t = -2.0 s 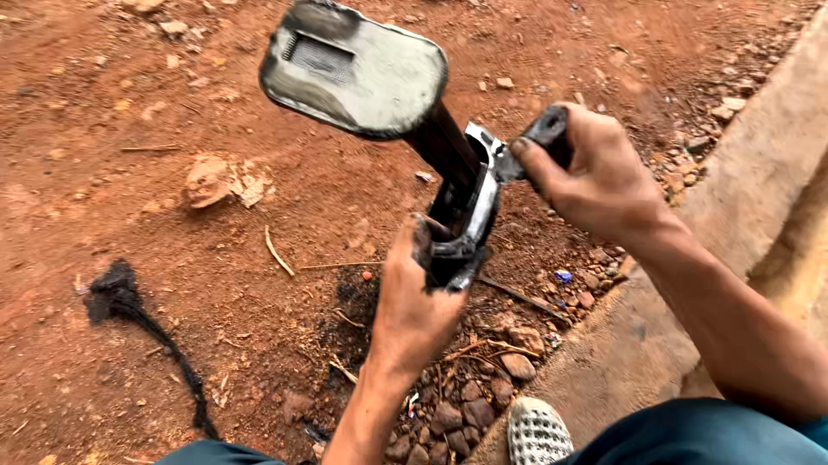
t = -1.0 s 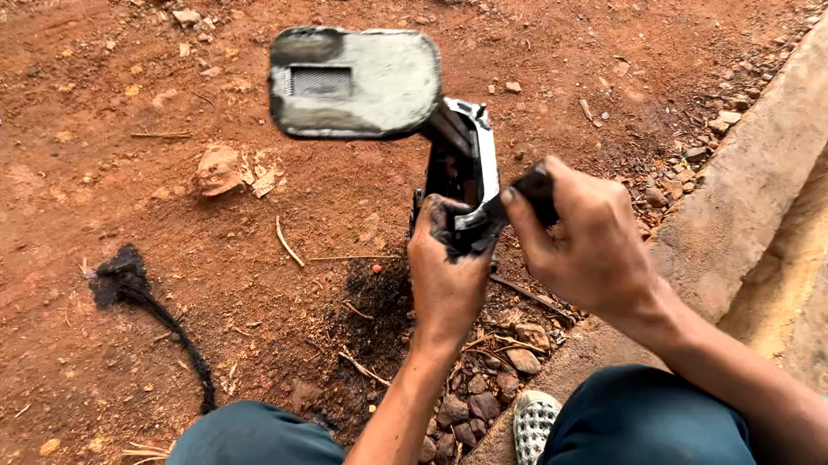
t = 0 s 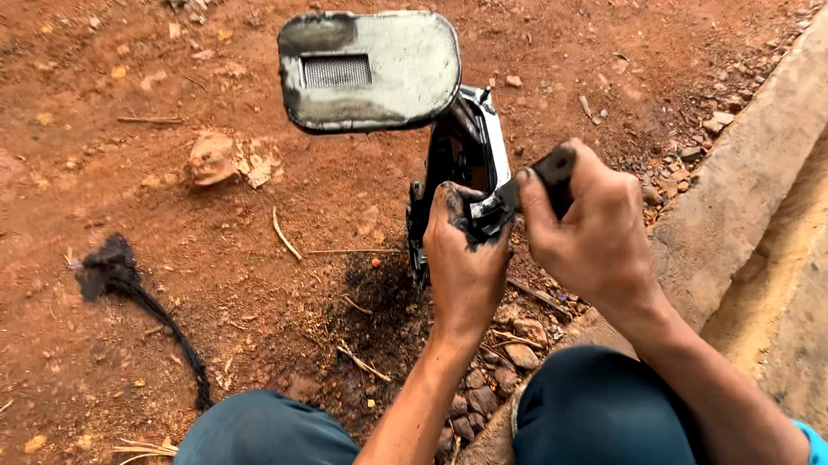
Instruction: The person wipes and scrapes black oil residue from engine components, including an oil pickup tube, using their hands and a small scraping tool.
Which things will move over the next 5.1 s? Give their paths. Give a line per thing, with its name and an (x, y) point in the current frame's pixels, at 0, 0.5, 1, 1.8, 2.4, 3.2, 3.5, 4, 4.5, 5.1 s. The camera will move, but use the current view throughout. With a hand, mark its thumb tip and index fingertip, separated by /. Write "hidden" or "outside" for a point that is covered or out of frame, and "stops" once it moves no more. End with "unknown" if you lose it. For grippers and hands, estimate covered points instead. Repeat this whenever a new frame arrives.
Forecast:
oily engine pump with pickup tube: (461, 134) (459, 132) (470, 129) (457, 138) (463, 156) (467, 156) (473, 162) (476, 168) (459, 174) (466, 186)
small dark metal scraper: (533, 182) (552, 184) (522, 194) (520, 157) (534, 151) (535, 137) (545, 146) (529, 136) (553, 92) (548, 107)
left hand: (519, 203)/(494, 206) (511, 204)/(492, 189) (510, 206)/(498, 190) (523, 199)/(466, 172) (504, 216)/(455, 171) (496, 209)/(463, 185) (505, 219)/(468, 195) (502, 228)/(466, 192) (484, 246)/(428, 173) (510, 231)/(450, 192)
right hand: (524, 182)/(540, 196) (543, 184)/(558, 185) (504, 206)/(521, 202) (520, 159)/(523, 161) (519, 182)/(509, 152) (542, 174)/(530, 149) (539, 182)/(528, 158) (524, 167)/(516, 145) (544, 113)/(539, 104) (542, 123)/(540, 124)

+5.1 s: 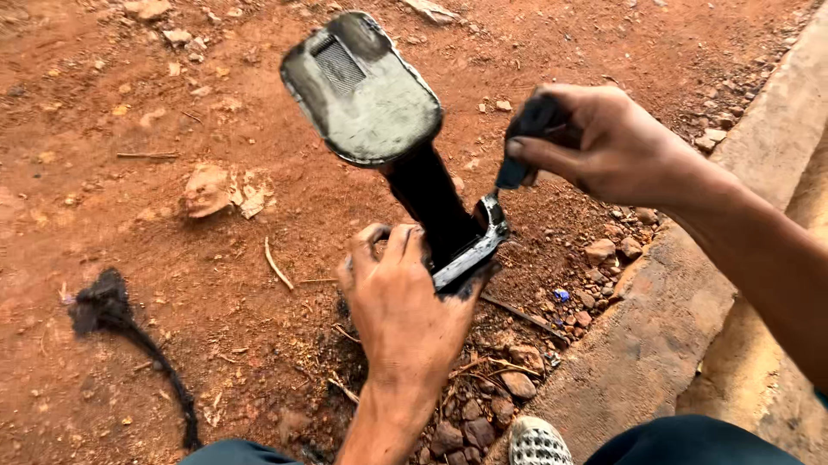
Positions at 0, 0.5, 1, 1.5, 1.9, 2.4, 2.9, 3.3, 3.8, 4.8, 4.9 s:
oily engine pump with pickup tube: (442, 222) (442, 218) (439, 214) (432, 215) (430, 221) (395, 236) (361, 252) (344, 268) (323, 303) (299, 342) (294, 336)
small dark metal scraper: (524, 139) (515, 171) (506, 168) (512, 146) (502, 170) (521, 134) (482, 213) (434, 262) (414, 286) (387, 300) (393, 287)
left hand: (489, 269)/(426, 229) (494, 266)/(430, 231) (486, 265)/(431, 230) (479, 270)/(426, 239) (477, 279)/(422, 244) (447, 287)/(395, 246) (403, 264)/(331, 232) (380, 245)/(329, 246) (357, 290)/(308, 282) (321, 319)/(316, 321) (322, 319)/(313, 322)
right hand: (518, 156)/(517, 156) (507, 196)/(521, 197) (498, 196)/(507, 195) (502, 158)/(506, 157) (499, 185)/(504, 178) (519, 146)/(529, 147) (479, 206)/(468, 210) (436, 256)/(432, 257) (407, 282)/(400, 286) (376, 298)/(379, 315) (378, 286)/(378, 307)

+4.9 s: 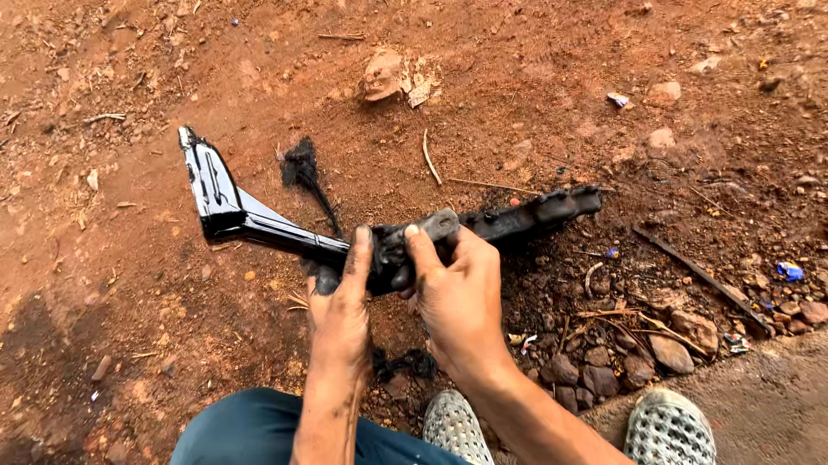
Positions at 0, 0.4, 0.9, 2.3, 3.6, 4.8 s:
oily engine pump with pickup tube: (339, 254) (370, 259) (374, 252) (355, 244) (349, 250) (363, 250)
small dark metal scraper: (427, 232) (440, 250) (431, 284) (412, 262) (408, 263) (448, 219)
left hand: (361, 246)/(368, 246) (352, 238)/(364, 241) (354, 226)/(363, 231) (378, 229)/(385, 232) (370, 239)/(375, 244) (337, 218)/(350, 227)
right hand: (409, 228)/(405, 250) (423, 256)/(413, 253) (419, 286)/(409, 275) (409, 283)/(416, 246) (408, 275)/(417, 256) (431, 221)/(440, 221)

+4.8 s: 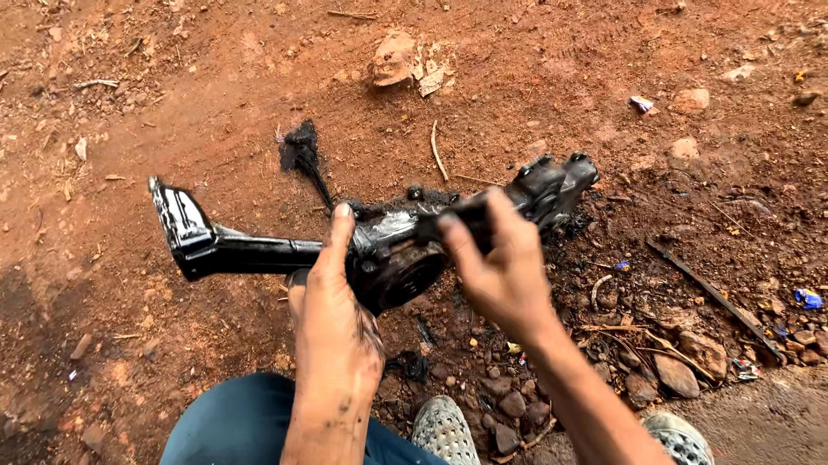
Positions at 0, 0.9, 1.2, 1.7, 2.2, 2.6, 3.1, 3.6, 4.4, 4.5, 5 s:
oily engine pump with pickup tube: (366, 249) (375, 254) (385, 250) (395, 251) (362, 249) (366, 252) (364, 251) (366, 255) (366, 253) (358, 249) (357, 246)
small dark metal scraper: (463, 220) (438, 240) (471, 231) (497, 227) (473, 243) (497, 242) (476, 245) (486, 246) (454, 251) (472, 251) (461, 252)
left hand: (339, 212)/(353, 222) (355, 222)/(352, 227) (366, 233)/(357, 232) (374, 240)/(358, 225) (374, 256)/(364, 237) (387, 265)/(378, 242) (385, 260)/(375, 238) (389, 268)/(376, 240) (385, 269)/(375, 239) (380, 263)/(371, 236) (375, 254)/(365, 236)
right hand: (444, 221)/(454, 221) (421, 239)/(426, 245) (461, 218)/(459, 230) (482, 212)/(495, 225) (455, 228)/(464, 247) (483, 233)/(484, 237) (457, 231)/(469, 243) (460, 237)/(469, 247) (455, 234)/(448, 241) (456, 239)/(459, 248) (437, 241)/(448, 250)

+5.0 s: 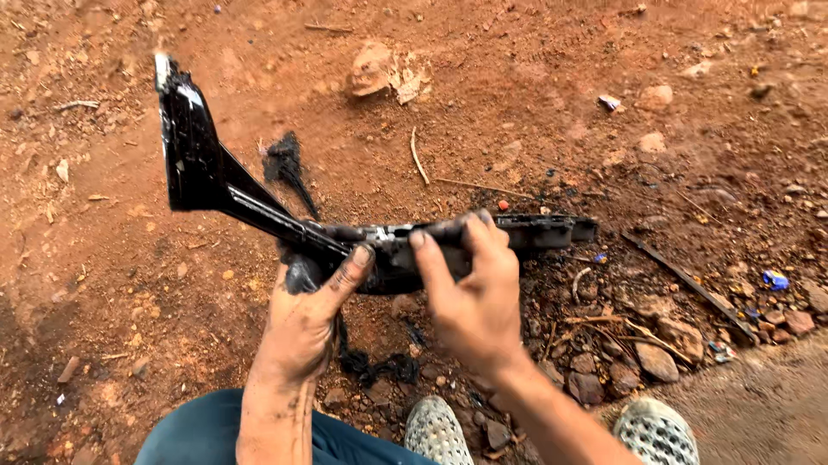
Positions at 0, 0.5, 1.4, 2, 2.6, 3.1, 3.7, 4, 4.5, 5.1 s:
oily engine pump with pickup tube: (342, 251) (336, 251) (365, 269) (323, 246) (332, 239) (315, 235) (315, 238) (309, 236) (315, 240) (326, 235)
small dark metal scraper: (442, 253) (449, 257) (497, 259) (470, 232) (464, 228) (462, 219) (448, 215) (454, 217) (427, 220) (428, 239)
left hand: (360, 258)/(350, 240) (355, 257)/(342, 238) (388, 249)/(374, 248) (347, 230)/(307, 187) (356, 228)/(351, 229) (334, 213)/(291, 184) (335, 220)/(300, 190) (327, 213)/(301, 186) (333, 218)/(302, 191) (346, 216)/(323, 199)
right hand: (419, 243)/(430, 251) (424, 244)/(432, 252) (474, 251)/(477, 240) (453, 223)/(463, 229) (441, 217)/(444, 221) (445, 224)/(450, 225) (427, 214)/(433, 223) (436, 216)/(444, 231) (412, 220)/(418, 229) (429, 250)/(428, 224)

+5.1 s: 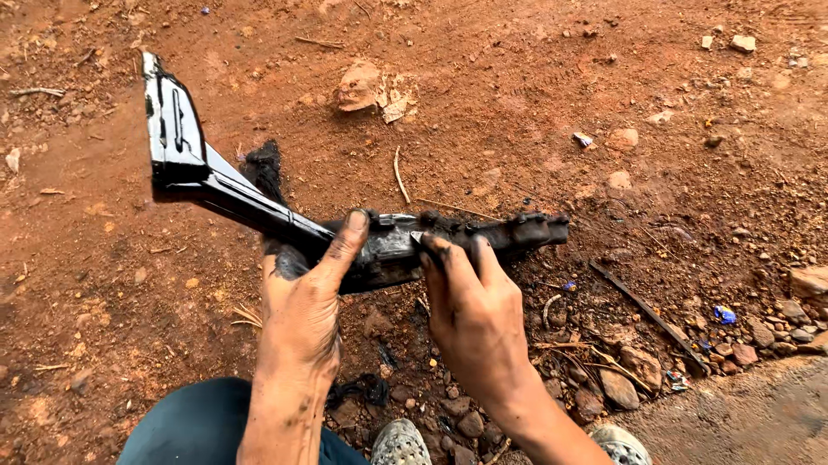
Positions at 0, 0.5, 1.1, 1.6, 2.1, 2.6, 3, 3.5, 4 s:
oily engine pump with pickup tube: (329, 242) (320, 242) (330, 248) (329, 249) (336, 246) (320, 251) (336, 249) (347, 254) (339, 258)
small dark metal scraper: (431, 252) (439, 256) (421, 245) (417, 245) (414, 258) (406, 277) (408, 264) (411, 258) (418, 261)
left hand: (354, 223)/(325, 205) (348, 216)/(327, 208) (358, 223)/(296, 194) (357, 225)/(300, 201) (360, 223)/(313, 205) (343, 222)/(332, 223) (363, 225)/(310, 203) (379, 231)/(312, 200) (366, 224)/(331, 219)
right hand: (431, 263)/(433, 237) (437, 266)/(438, 248) (417, 249)/(423, 231) (414, 254)/(419, 237) (418, 272)/(424, 263) (415, 280)/(415, 265) (418, 277)/(422, 263) (418, 276)/(425, 269) (429, 273)/(431, 263)

